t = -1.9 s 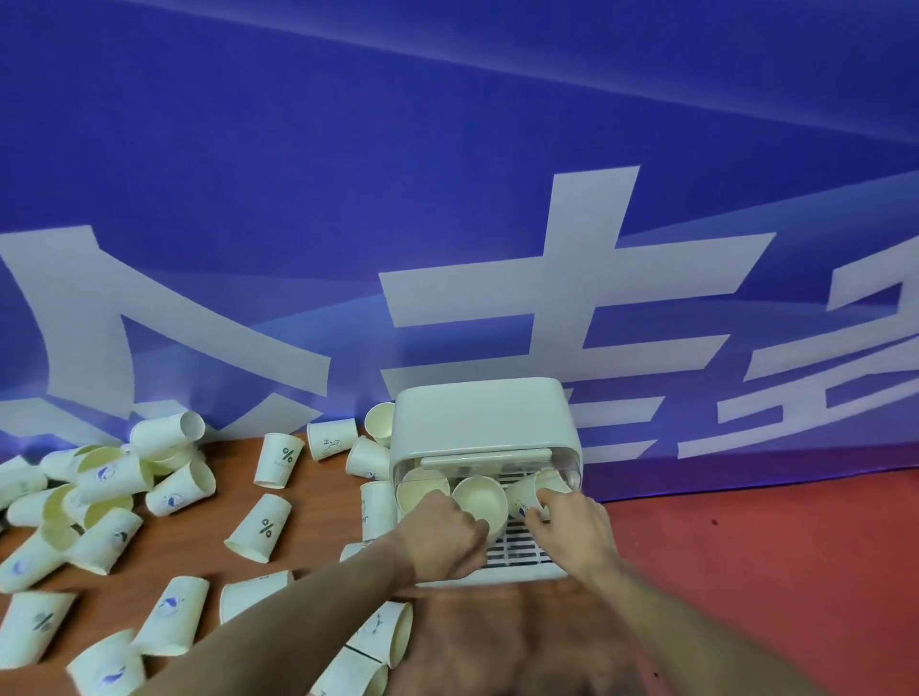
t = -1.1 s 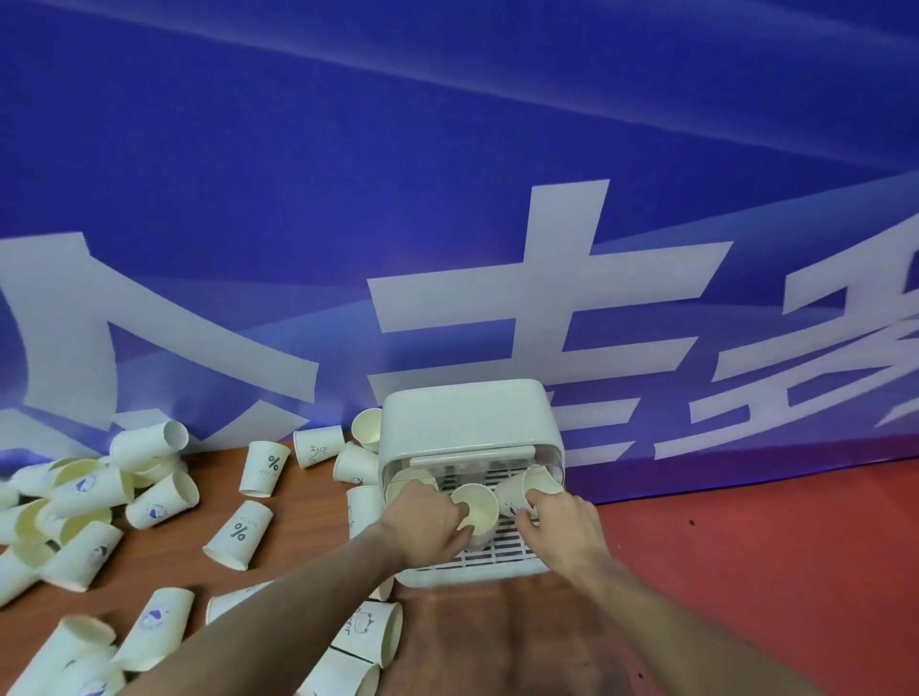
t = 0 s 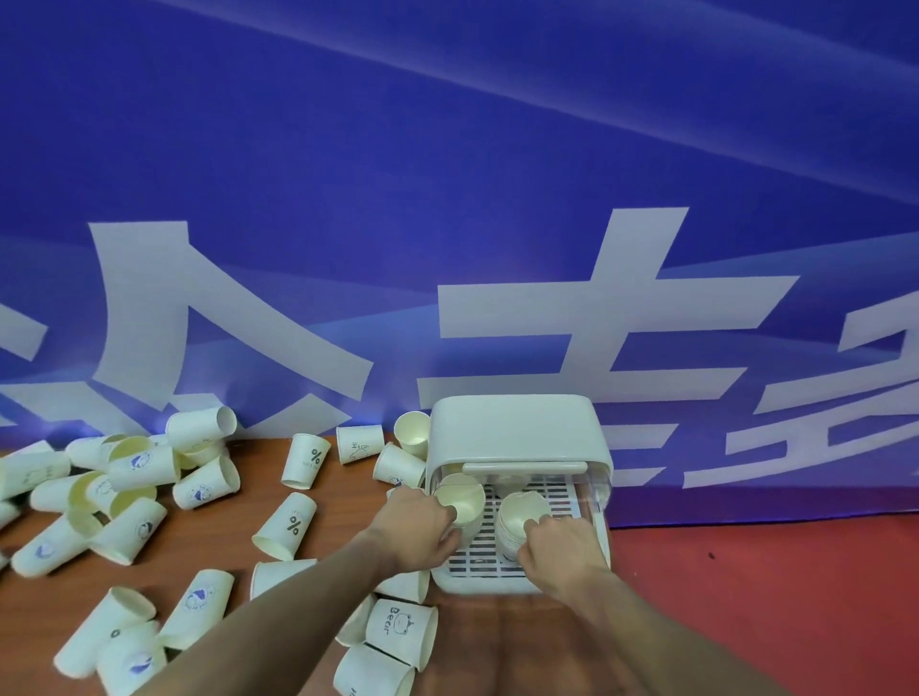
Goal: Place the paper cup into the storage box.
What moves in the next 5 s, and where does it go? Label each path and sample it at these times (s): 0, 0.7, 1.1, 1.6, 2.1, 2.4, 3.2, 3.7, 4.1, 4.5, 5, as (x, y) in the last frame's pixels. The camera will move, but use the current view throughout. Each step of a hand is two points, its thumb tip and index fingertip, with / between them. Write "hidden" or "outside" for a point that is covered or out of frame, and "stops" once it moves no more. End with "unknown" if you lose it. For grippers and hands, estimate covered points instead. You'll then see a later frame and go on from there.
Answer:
white paper cup: hidden hidden hidden (50, 486) (50, 486) (53, 482) (41, 469) (72, 473) (247, 477) (383, 496) (507, 503)
paper cup with HELLO print: hidden hidden hidden (114, 456) (114, 456) (114, 455) (104, 441) (144, 454) (301, 500) (438, 518) (584, 535)
left hand: (458, 525)/(432, 527) (359, 451)/(330, 456) (139, 494)/(110, 500) (5, 525)/outside (12, 506)/(23, 498) (40, 501)/(68, 487) outside/(19, 497) (34, 494)/(41, 498) (211, 510)/(224, 499) (351, 522)/(356, 514) (498, 539)/(481, 533)
right hand: (520, 539)/(532, 533) (387, 473)/(413, 475) (185, 483)/(213, 485) (81, 491)/(107, 489) (78, 460)/(105, 456) (92, 452)/(117, 449) (76, 442)/(94, 444) (117, 464)/(137, 466) (283, 512)/(302, 514) (431, 538)/(449, 547) (579, 548)/(598, 569)

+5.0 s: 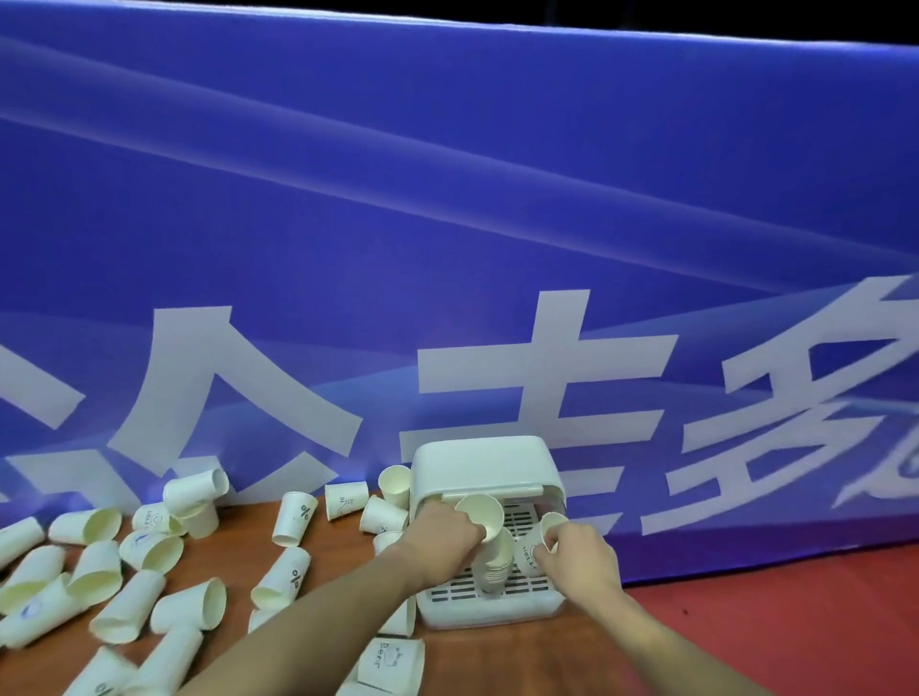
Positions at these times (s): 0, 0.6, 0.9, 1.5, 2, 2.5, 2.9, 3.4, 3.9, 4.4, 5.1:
white paper cup: (480, 517) (499, 531) (501, 529) (442, 518) (449, 525) (440, 530) stops
paper cup with HELLO print: (543, 541) (548, 539) (540, 542) (540, 524) (529, 515) (495, 541) (488, 544) (491, 545) hidden hidden hidden
left hand: (474, 539)/(460, 540) (495, 549)/(478, 551) (496, 546)/(479, 544) (496, 553)/(466, 544) (460, 550)/(431, 548) (430, 560)/(402, 558) (438, 558)/(414, 555) (430, 555)/(407, 553) (353, 562)/(325, 568) (174, 604)/(152, 606) (104, 620)/(86, 650)
right hand: (538, 545)/(554, 561) (551, 533)/(562, 546) (540, 530)/(551, 542) (539, 536)/(550, 553) (535, 565)/(551, 568) (509, 564)/(507, 563) (503, 566)/(502, 567) (485, 556)/(498, 561) (416, 537)/(433, 539) (260, 549)/(285, 545) (170, 603)/(204, 595)

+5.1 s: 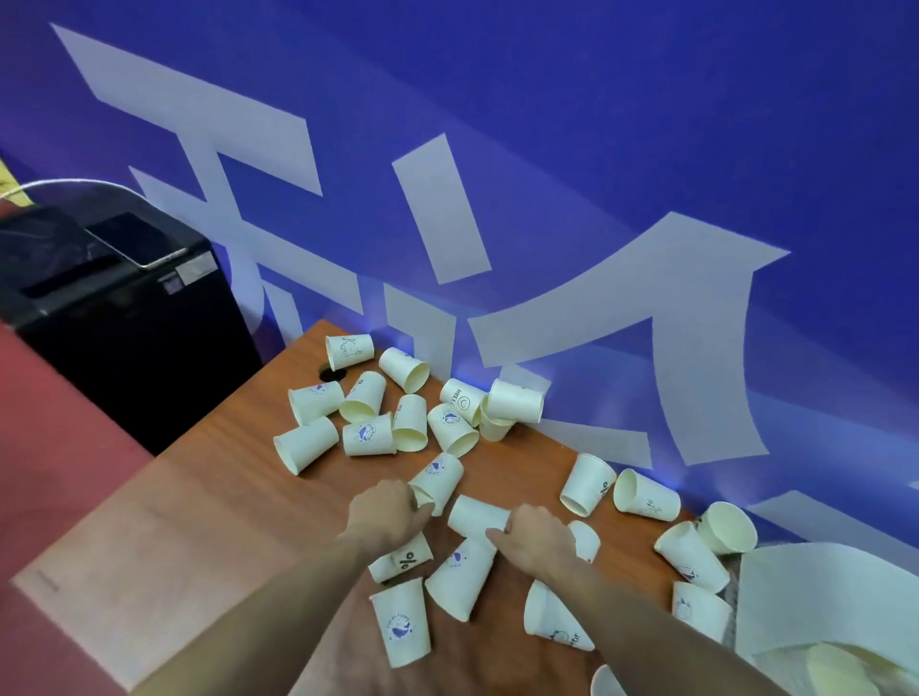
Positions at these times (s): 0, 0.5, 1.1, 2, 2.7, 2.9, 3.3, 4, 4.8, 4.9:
paper cup with blue logo: (437, 482) (441, 478) (504, 491) outside outside outside (853, 689) outside (848, 694) (842, 691)
paper cup with blue logo: (478, 518) (473, 512) (573, 532) outside outside outside outside outside outside outside
left hand: (432, 502)/(409, 514) (433, 479)/(418, 495) (508, 497)/(497, 499) outside outside outside outside outside outside outside
right hand: (489, 528)/(511, 534) (492, 518)/(493, 528) (587, 536)/(588, 530) outside outside outside outside outside outside outside

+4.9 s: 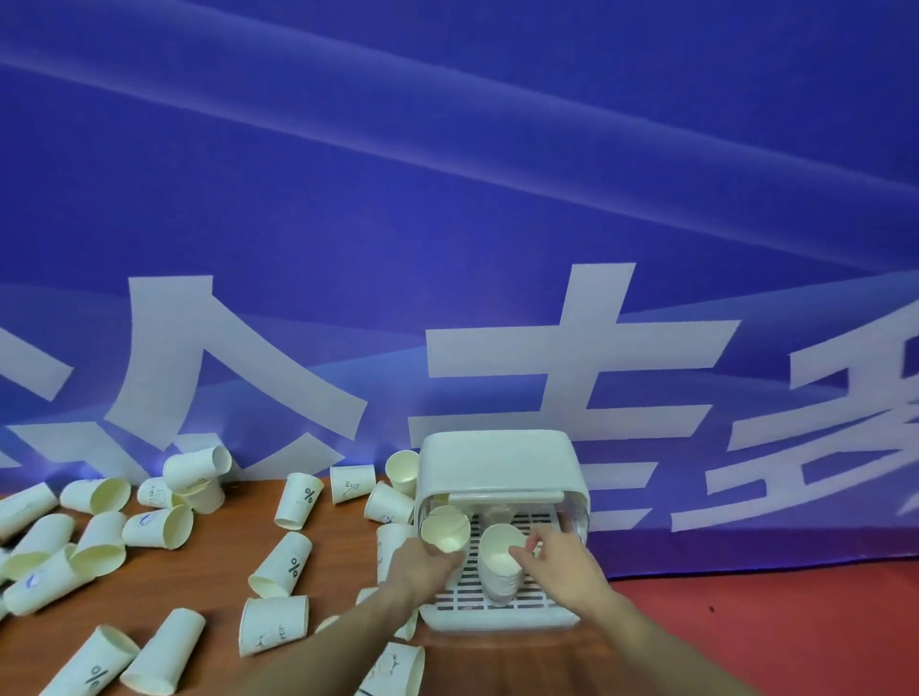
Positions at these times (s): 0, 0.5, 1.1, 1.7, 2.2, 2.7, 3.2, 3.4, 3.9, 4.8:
paper cup with blue logo: (503, 550) (502, 551) (501, 527) (501, 528) (496, 537) stops
stack of nested paper cups: (501, 570) (502, 568) (501, 545) (502, 544) (495, 547) stops
left hand: (463, 556)/(450, 576) (496, 566)/(495, 563) (493, 536)/(505, 537) (496, 547)/(501, 546) (433, 476)/(440, 499) (40, 520)/(42, 508) outside outside outside outside
right hand: (511, 550)/(529, 555) (519, 551)/(513, 552) (521, 524)/(515, 528) (524, 523)/(519, 525) (454, 520)/(469, 540) (209, 450)/(226, 456) outside outside outside outside

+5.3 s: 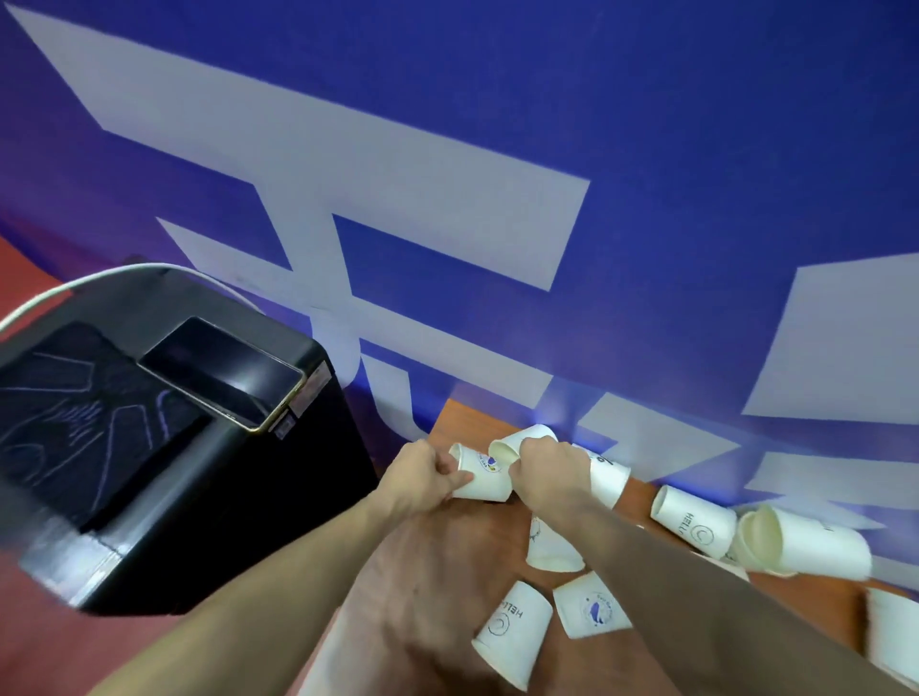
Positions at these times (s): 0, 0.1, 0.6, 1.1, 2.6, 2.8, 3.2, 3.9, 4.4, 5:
paper cup with blue logo: (481, 474) (488, 466) (634, 491) outside outside outside outside outside outside outside
paper cup with line drawing: (520, 445) (528, 444) (762, 531) hidden outside outside outside outside outside outside
left hand: (467, 476)/(446, 496) (472, 463)/(443, 483) (641, 512)/(600, 534) unknown
right hand: (528, 457)/(527, 465) (544, 458)/(544, 465) (846, 580)/(861, 605) unknown

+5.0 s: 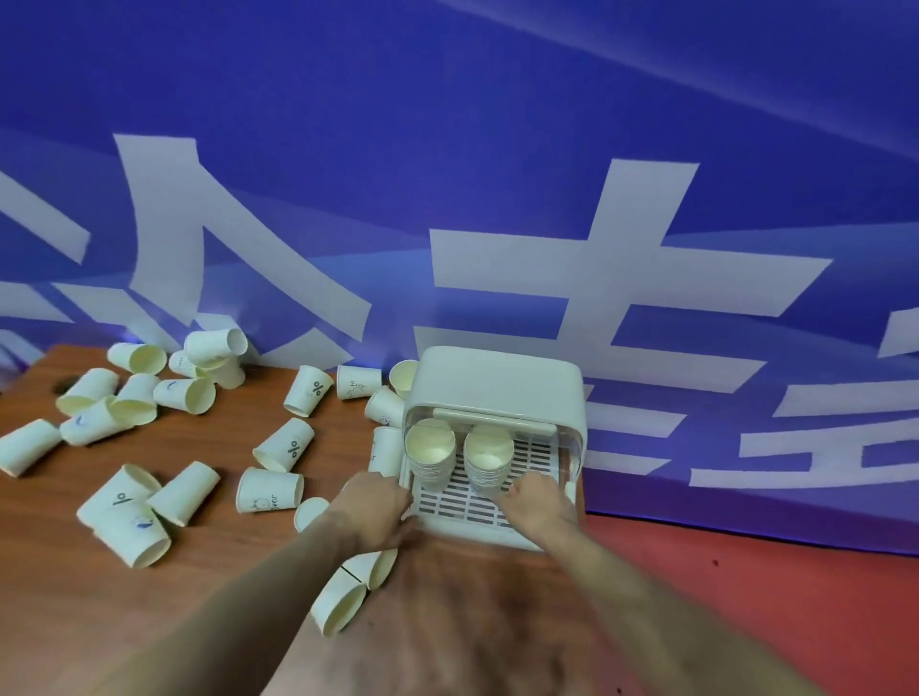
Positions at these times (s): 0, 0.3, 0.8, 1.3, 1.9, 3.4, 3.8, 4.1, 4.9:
white printed paper cup: (339, 601) (339, 601) (333, 588) (342, 556) (504, 483) (497, 451) (488, 449) (488, 449) hidden
paper cup with Beer print: (372, 565) (372, 565) (354, 548) (364, 509) (566, 485) (577, 474) (540, 493) (537, 504) (517, 522)
left hand: (418, 514)/(393, 511) (363, 566)/(323, 566) (326, 621)/(302, 612) (322, 537)/(296, 543) (479, 472)/(456, 488) (519, 448)/(487, 457) (471, 478)/(439, 492) (436, 500)/(409, 514) (283, 420)/(259, 430)
right hand: (495, 490)/(517, 513) (405, 528)/(430, 537) (357, 549)/(380, 552) (374, 514)/(388, 521) (583, 493)/(612, 506) (584, 487)/(606, 496) (551, 507)/(554, 509) (547, 525)/(544, 523) (390, 424)/(401, 423)

